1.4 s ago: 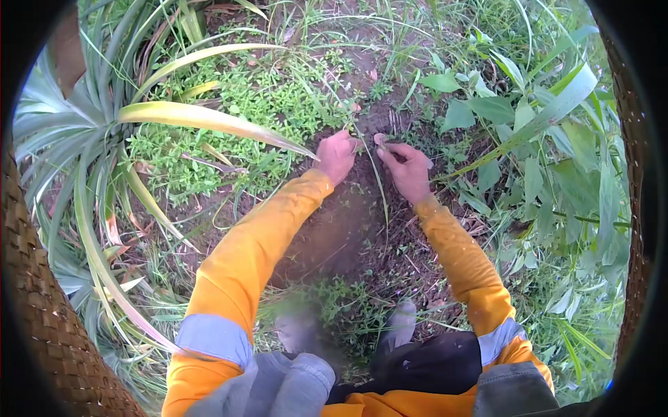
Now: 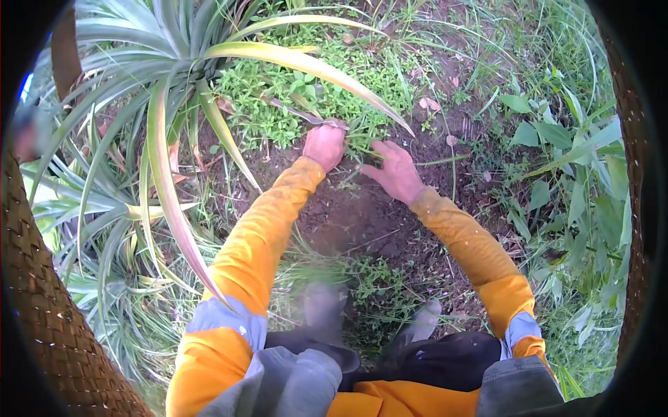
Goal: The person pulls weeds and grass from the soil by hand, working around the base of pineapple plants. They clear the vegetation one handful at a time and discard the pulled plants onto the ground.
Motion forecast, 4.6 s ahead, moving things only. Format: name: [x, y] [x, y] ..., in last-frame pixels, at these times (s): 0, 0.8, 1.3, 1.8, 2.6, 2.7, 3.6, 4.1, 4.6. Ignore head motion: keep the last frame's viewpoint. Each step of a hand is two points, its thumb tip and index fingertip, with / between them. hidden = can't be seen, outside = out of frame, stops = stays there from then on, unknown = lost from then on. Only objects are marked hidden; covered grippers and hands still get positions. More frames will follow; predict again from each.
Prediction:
leafy green weed clump: [266, 109] [266, 109] [266, 109] [267, 96] [268, 100] [255, 118] [295, 199] [294, 216] [294, 216]
small green weed sprig: hidden hidden [384, 127] [406, 235] [398, 229] [397, 230] [400, 232] hidden hidden
left hand: [344, 139]/[341, 133] [365, 124]/[358, 145] [313, 160]/[295, 158] [313, 108]/[263, 103] [285, 119]/[278, 115] [275, 128]/[268, 126] [290, 190]/[261, 169] [260, 144]/[229, 125] [286, 97]/[255, 79]
right hand: [365, 163]/[370, 143] [406, 161]/[407, 136] [384, 131]/[381, 128] [405, 240]/[412, 237] [397, 234]/[407, 232] [398, 235]/[408, 231] [400, 237]/[406, 234] [428, 196]/[429, 179] [428, 203]/[430, 179]

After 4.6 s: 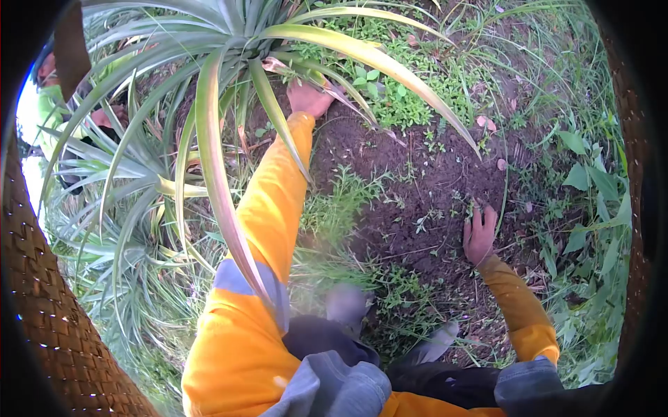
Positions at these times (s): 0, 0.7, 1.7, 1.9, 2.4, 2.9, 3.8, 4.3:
left hand: [343, 90]/[312, 67] [306, 58]/[310, 55] [320, 136]/[299, 111] [313, 133]/[307, 130] [315, 131]/[312, 130] [272, 131]/[268, 130] [388, 227]/[380, 224] [387, 241]/[383, 239]
right hand: [469, 224]/[476, 201] [468, 222]/[475, 201] [408, 259]/[403, 233] [434, 247]/[433, 231] [462, 220]/[470, 192] [461, 223]/[473, 194] [391, 272]/[390, 227] [393, 269]/[403, 217]

